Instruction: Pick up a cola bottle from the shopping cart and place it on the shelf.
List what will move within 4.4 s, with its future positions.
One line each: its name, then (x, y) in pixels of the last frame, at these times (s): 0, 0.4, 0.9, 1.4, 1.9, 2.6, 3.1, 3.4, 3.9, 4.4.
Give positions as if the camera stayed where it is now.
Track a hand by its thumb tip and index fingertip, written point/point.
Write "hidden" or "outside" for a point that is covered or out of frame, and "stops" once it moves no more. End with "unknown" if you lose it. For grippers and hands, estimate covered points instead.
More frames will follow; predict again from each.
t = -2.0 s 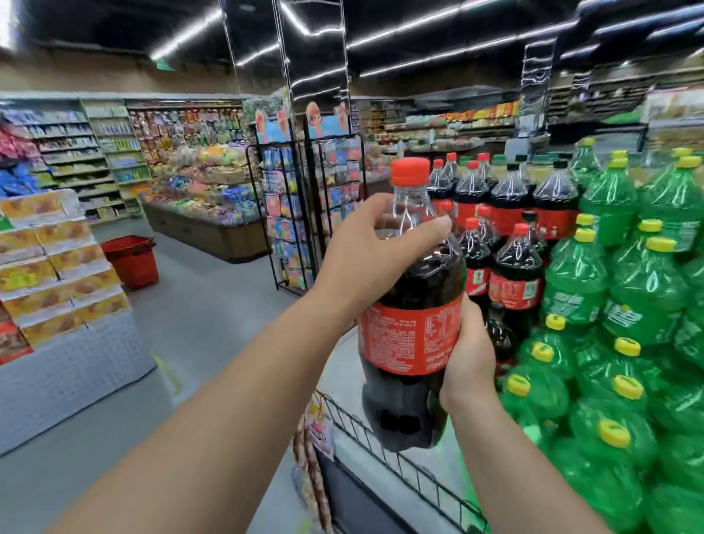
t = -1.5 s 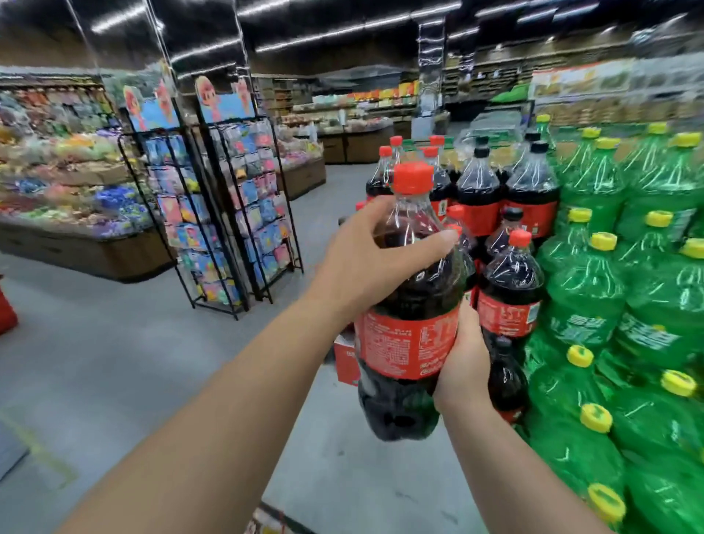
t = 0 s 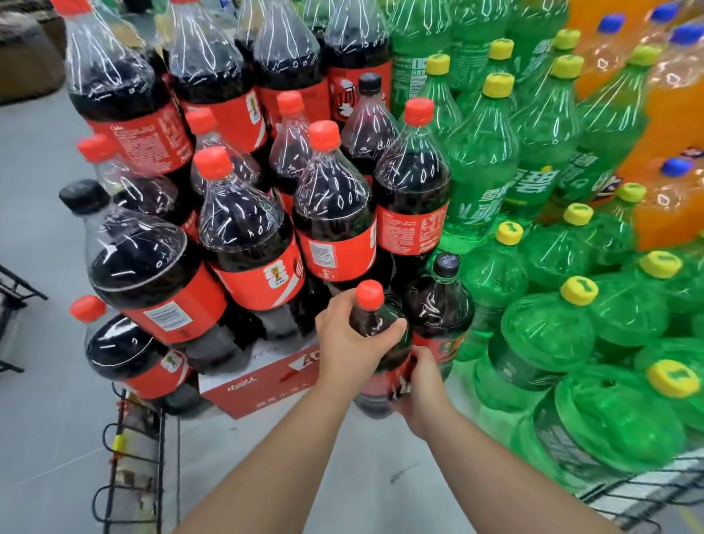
left hand: (404, 320)/(374, 294) (400, 322)/(369, 295) (382, 288)/(361, 261) outside unknown
right hand: (404, 345)/(382, 346) (405, 338)/(388, 339) (419, 315)/(413, 330) outside unknown

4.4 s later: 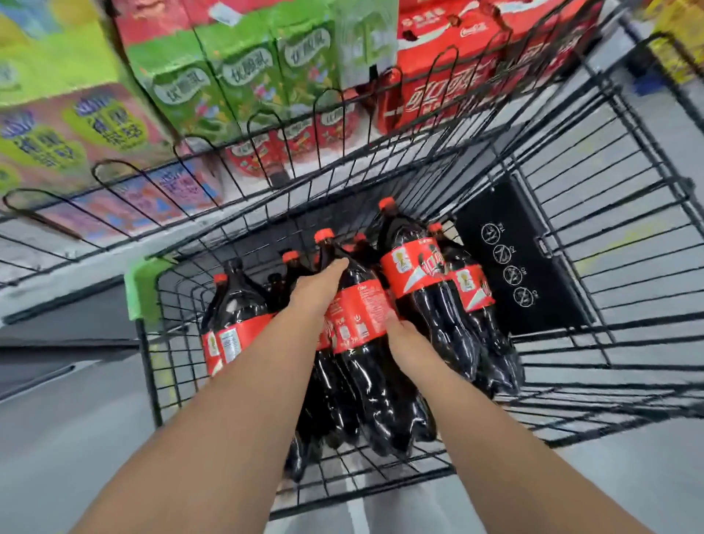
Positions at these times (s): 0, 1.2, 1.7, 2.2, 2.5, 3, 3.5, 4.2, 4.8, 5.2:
red-capped cola bottle: (366, 341) (289, 169) hidden hidden hidden hidden hidden hidden hidden hidden
left hand: (353, 253)/(333, 281) outside unknown
right hand: (388, 308)/(392, 323) (358, 101)/(288, 150) unknown

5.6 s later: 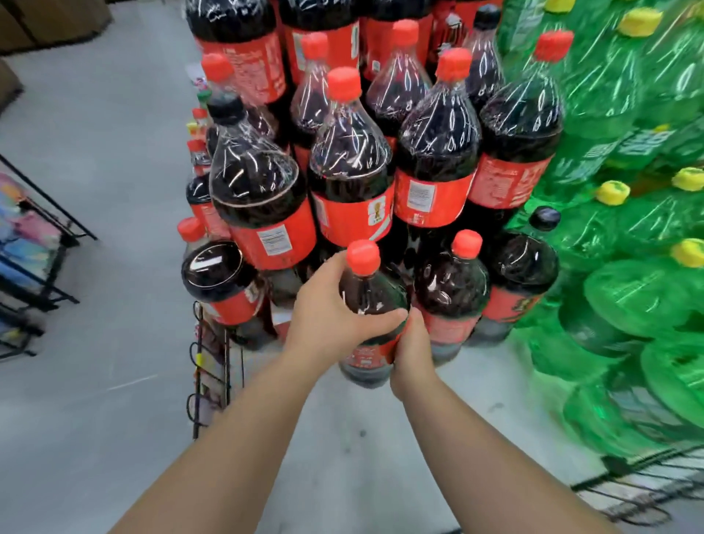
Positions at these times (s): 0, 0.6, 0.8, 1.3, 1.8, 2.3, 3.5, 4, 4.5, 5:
red-capped cola bottle: (370, 319) (384, 318) (385, 317) (393, 335) (393, 335) (393, 335) hidden hidden hidden hidden
left hand: (405, 315)/(375, 262) (411, 317)/(381, 274) (411, 316)/(380, 273) (401, 279)/(373, 243) (623, 138)/(599, 198) unknown
right hand: (400, 303)/(371, 301) (411, 311)/(383, 308) (410, 316)/(383, 311) (407, 304)/(392, 315) (666, 185)/(633, 192) unknown

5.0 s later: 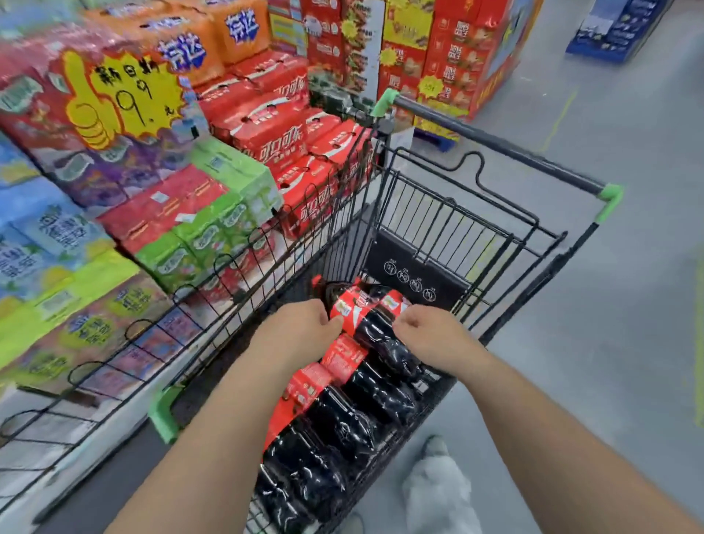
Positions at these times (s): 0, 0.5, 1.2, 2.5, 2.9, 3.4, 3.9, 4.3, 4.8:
red-capped cola bottle with FIFA logo: (366, 325) (366, 325) (367, 324) (372, 186) (306, 185) hidden hidden hidden hidden
left hand: (339, 312)/(322, 330) (354, 296)/(348, 310) (351, 273)/(339, 306) (382, 98)/(310, 107) outside unknown
right hand: (399, 318)/(408, 340) (398, 303)/(405, 318) (376, 295)/(380, 310) (388, 156)/(345, 184) (288, 138)/(252, 164) unknown

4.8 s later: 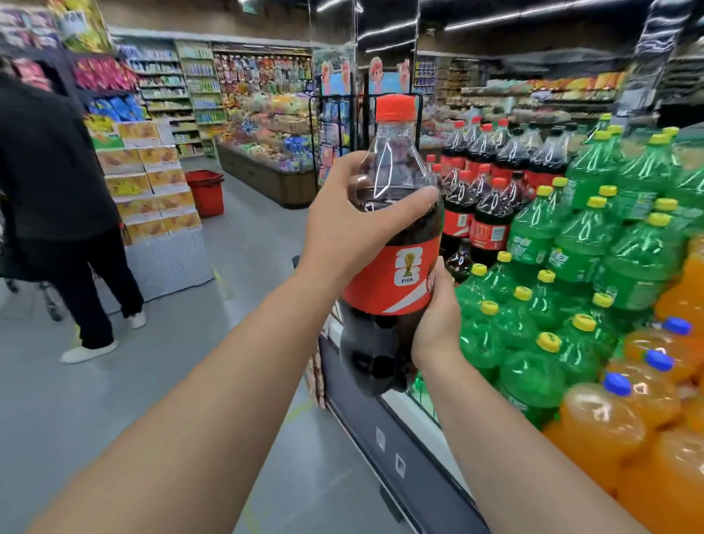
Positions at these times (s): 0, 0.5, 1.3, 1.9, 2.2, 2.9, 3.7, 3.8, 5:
red-capped cola bottle with FIFA logo: (391, 259) (331, 195) (359, 192) (378, 229) (383, 239) (378, 239) (378, 239) (378, 239) hidden
left hand: (425, 194)/(381, 160) (343, 156)/(325, 136) (368, 173)/(363, 163) (386, 222)/(387, 207) (390, 232)/(393, 219) (390, 221)/(395, 212) (399, 194)/(396, 214) (410, 211)/(403, 229) unknown
right hand: (429, 257)/(396, 254) (364, 203)/(346, 197) (380, 204)/(372, 198) (394, 243)/(385, 245) (393, 250)/(390, 253) (387, 235)/(393, 238) (411, 220)/(395, 222) (414, 240)/(397, 240) unknown

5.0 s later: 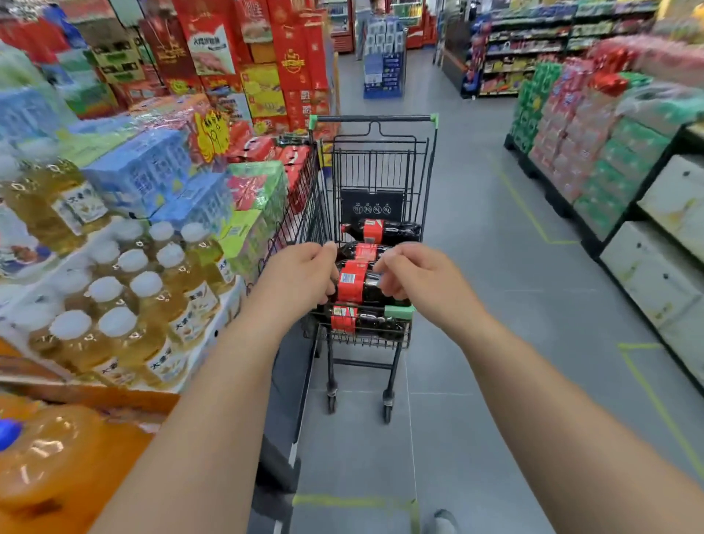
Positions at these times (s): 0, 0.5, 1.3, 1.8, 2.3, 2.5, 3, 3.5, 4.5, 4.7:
black-capped cola bottle: (363, 285) (363, 285) (363, 285) (361, 286) (362, 274) (356, 263) (333, 176) (318, 96) outside hidden
left hand: (328, 240)/(334, 277) (337, 226)/(344, 245) (332, 256)/(328, 276) (336, 256)/(330, 294) (341, 247)/(324, 273) (339, 237)/(323, 253) (324, 143)/(302, 155) (312, 47)/(274, 60) unknown
right hand: (384, 259)/(373, 277) (378, 211)/(374, 224) (357, 250)/(362, 260) (361, 267)/(364, 277) (361, 255)/(361, 273) (360, 244)/(355, 262) (340, 172)/(334, 193) (311, 122)/(305, 113) outside unknown

